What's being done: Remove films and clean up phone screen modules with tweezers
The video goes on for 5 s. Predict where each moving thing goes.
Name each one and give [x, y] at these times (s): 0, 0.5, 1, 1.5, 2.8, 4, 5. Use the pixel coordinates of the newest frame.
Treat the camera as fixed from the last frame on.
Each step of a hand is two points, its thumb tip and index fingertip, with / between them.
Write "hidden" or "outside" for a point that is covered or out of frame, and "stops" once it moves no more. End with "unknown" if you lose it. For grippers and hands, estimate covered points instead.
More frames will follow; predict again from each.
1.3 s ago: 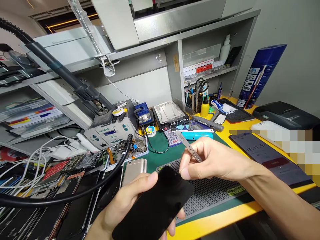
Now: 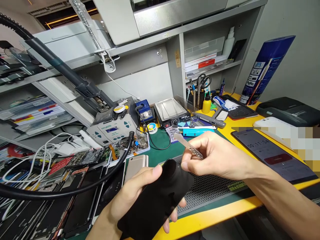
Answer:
black phone screen module: [158, 201] [160, 196] [164, 195] [165, 195] [149, 203] [137, 207] [139, 203]
metal tweezers: [193, 150] [204, 173] [198, 180] [202, 183] [189, 137] [188, 138] [194, 155]
left hand: [161, 166]/[184, 184] [156, 189]/[184, 195] [154, 195]/[178, 192] [154, 199]/[179, 185] [142, 191]/[171, 151] [153, 190]/[174, 162] [154, 180]/[173, 180]
right hand: [187, 169]/[190, 173] [190, 188]/[188, 187] [191, 191]/[189, 195] [192, 194]/[194, 194] [178, 153]/[182, 163] [179, 158]/[182, 163] [176, 173]/[180, 175]

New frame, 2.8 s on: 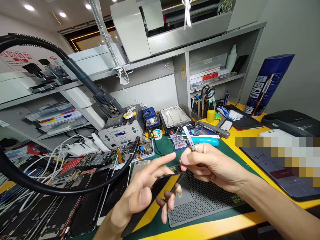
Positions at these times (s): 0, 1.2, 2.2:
black phone screen module: [155, 201] [144, 206] [145, 204]
metal tweezers: [192, 145] [191, 146] [196, 162]
left hand: [151, 189]/[175, 157] [159, 190]/[178, 168] [160, 183]/[176, 185]
right hand: [182, 160]/[185, 169] [182, 164]/[185, 169] [179, 178]/[183, 181]

